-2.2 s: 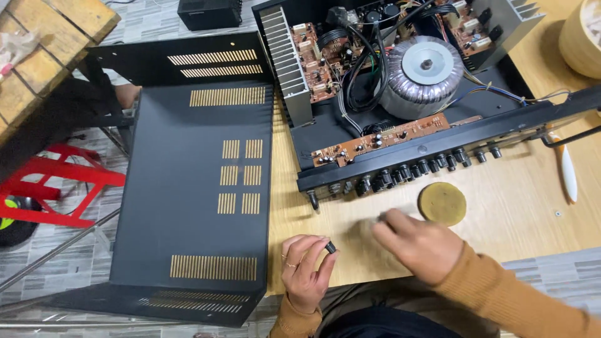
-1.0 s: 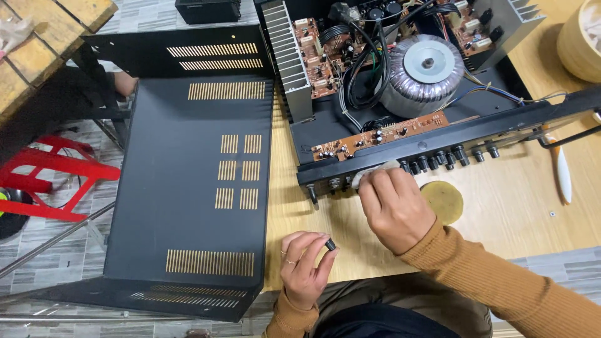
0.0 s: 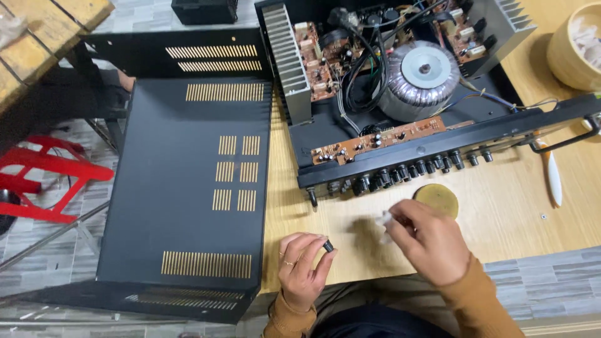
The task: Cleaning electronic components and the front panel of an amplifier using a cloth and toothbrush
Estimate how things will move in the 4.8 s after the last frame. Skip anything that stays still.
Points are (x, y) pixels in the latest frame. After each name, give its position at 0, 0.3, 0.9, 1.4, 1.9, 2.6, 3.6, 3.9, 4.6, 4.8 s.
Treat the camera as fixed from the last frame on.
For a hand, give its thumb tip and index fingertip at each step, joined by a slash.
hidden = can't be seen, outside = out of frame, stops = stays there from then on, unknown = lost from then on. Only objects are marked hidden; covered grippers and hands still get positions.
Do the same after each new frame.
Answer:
crumpled white cloth: (385, 222) (399, 205) (355, 179) (389, 216) (358, 189) (364, 188) (356, 186) (355, 187) (367, 206) (403, 205)
small black knob: (328, 246) (328, 245) (329, 245) (328, 245) (330, 244) (333, 240) stops
left hand: (335, 249)/(326, 239) (335, 248)/(328, 238) (335, 249)/(328, 239) (335, 247)/(326, 238) (336, 248)/(329, 238) (340, 245)/(332, 234) (343, 239)/(335, 230) stops
right hand: (389, 221)/(391, 224) (399, 214)/(405, 204) (365, 177)/(371, 200) (391, 230)/(386, 221) (370, 187)/(361, 186) (369, 185)/(359, 192) (367, 183)/(360, 187) (363, 182)/(360, 185) (371, 201)/(380, 224) (414, 215)/(417, 195)

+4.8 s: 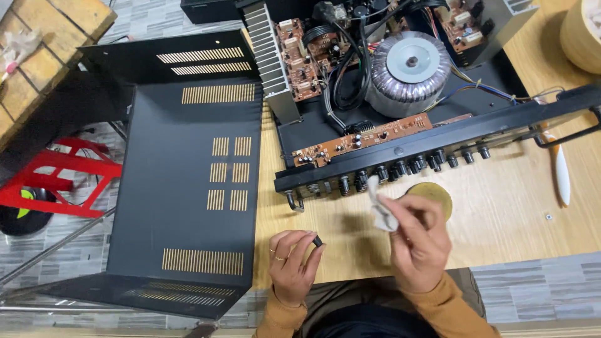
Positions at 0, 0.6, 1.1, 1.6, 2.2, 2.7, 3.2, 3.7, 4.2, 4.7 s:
crumpled white cloth: (380, 208) (344, 185) (347, 187) (357, 204) (350, 186) (338, 163) (339, 164) (339, 164) hidden hidden
right hand: (393, 218)/(393, 199) (357, 194)/(352, 181) (353, 189)/(349, 184) (361, 201)/(361, 192) (374, 208)/(365, 194) (341, 170)/(347, 165) (340, 168)/(341, 172) (340, 178)/(349, 172) (341, 173)/(347, 173) (345, 171)/(349, 170)

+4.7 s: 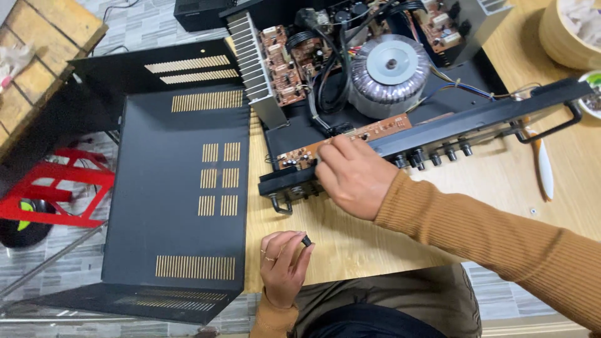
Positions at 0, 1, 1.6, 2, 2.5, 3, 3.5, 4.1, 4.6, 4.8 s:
crumpled white cloth: hidden hidden hidden (348, 226) (325, 188) (328, 183) (391, 193) (418, 185) stops
white and orange toothbrush: (541, 158) (541, 158) (541, 158) (541, 158) (541, 158) (541, 158) (541, 158) (539, 153) (518, 169) (406, 179)
right hand: (325, 173)/(330, 171) (328, 170)/(331, 170) (327, 170)/(330, 170) (352, 242)/(360, 235) (323, 206)/(331, 194) (329, 185)/(339, 197) (387, 212)/(392, 189) (535, 161)/(548, 163) (548, 171)/(554, 156) (412, 179)/(427, 155)

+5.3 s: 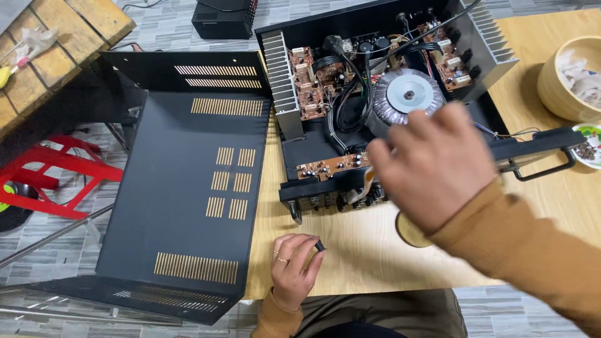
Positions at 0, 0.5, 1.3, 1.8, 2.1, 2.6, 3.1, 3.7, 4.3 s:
white and orange toothbrush: (366, 180) (355, 194) (358, 191) (410, 182) (438, 177) (412, 187) (384, 191) (410, 188) (412, 188)
right hand: (388, 150)/(398, 158) (360, 152)/(369, 150) (351, 140)/(368, 145) (350, 154)/(363, 158) (472, 172)/(490, 150) (430, 191)/(472, 178) (395, 197)/(427, 190) (427, 190)/(458, 187) (428, 192)/(461, 189)

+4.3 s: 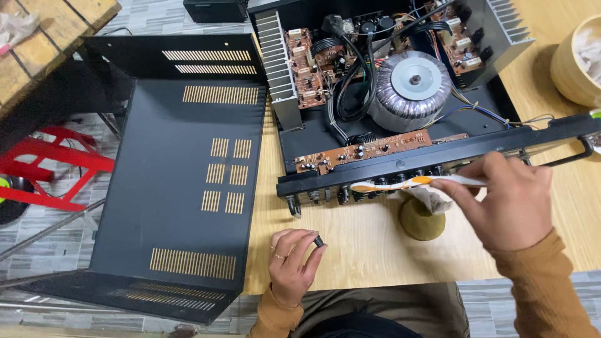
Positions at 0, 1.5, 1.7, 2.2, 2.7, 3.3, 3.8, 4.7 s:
white and orange toothbrush: (420, 180) (374, 181) (385, 190) (409, 209) (428, 223) (402, 193) (400, 191) (389, 193)
right hand: (435, 184)/(470, 181) (420, 175)/(408, 171) (381, 152)/(380, 188) (342, 161)/(353, 182) (449, 232)/(472, 218) (429, 206)/(443, 199) (430, 201)/(445, 197) (414, 203)/(432, 199)

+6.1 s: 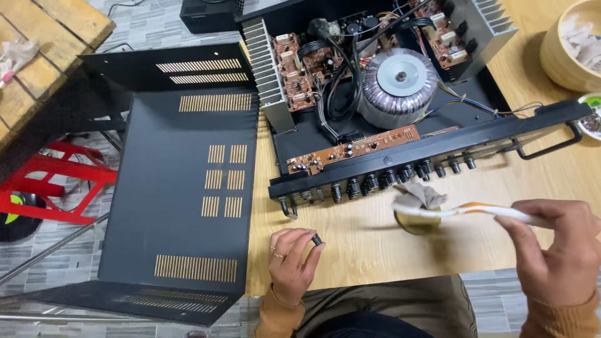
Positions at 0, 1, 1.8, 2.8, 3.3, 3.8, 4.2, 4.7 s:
crumpled white cloth: (421, 196) (421, 196) (421, 196) (421, 196) (421, 196) (410, 198) (337, 179) (338, 183)
white and orange toothbrush: (471, 207) (391, 162) (389, 153) (550, 219) (508, 187) stops
right hand: (504, 214)/(523, 213) (414, 155)/(442, 155) (423, 144)/(446, 170) (575, 217)/(584, 209) (472, 205)/(469, 194) (433, 212)/(428, 200) (343, 190)/(347, 196) (349, 187)/(346, 206)

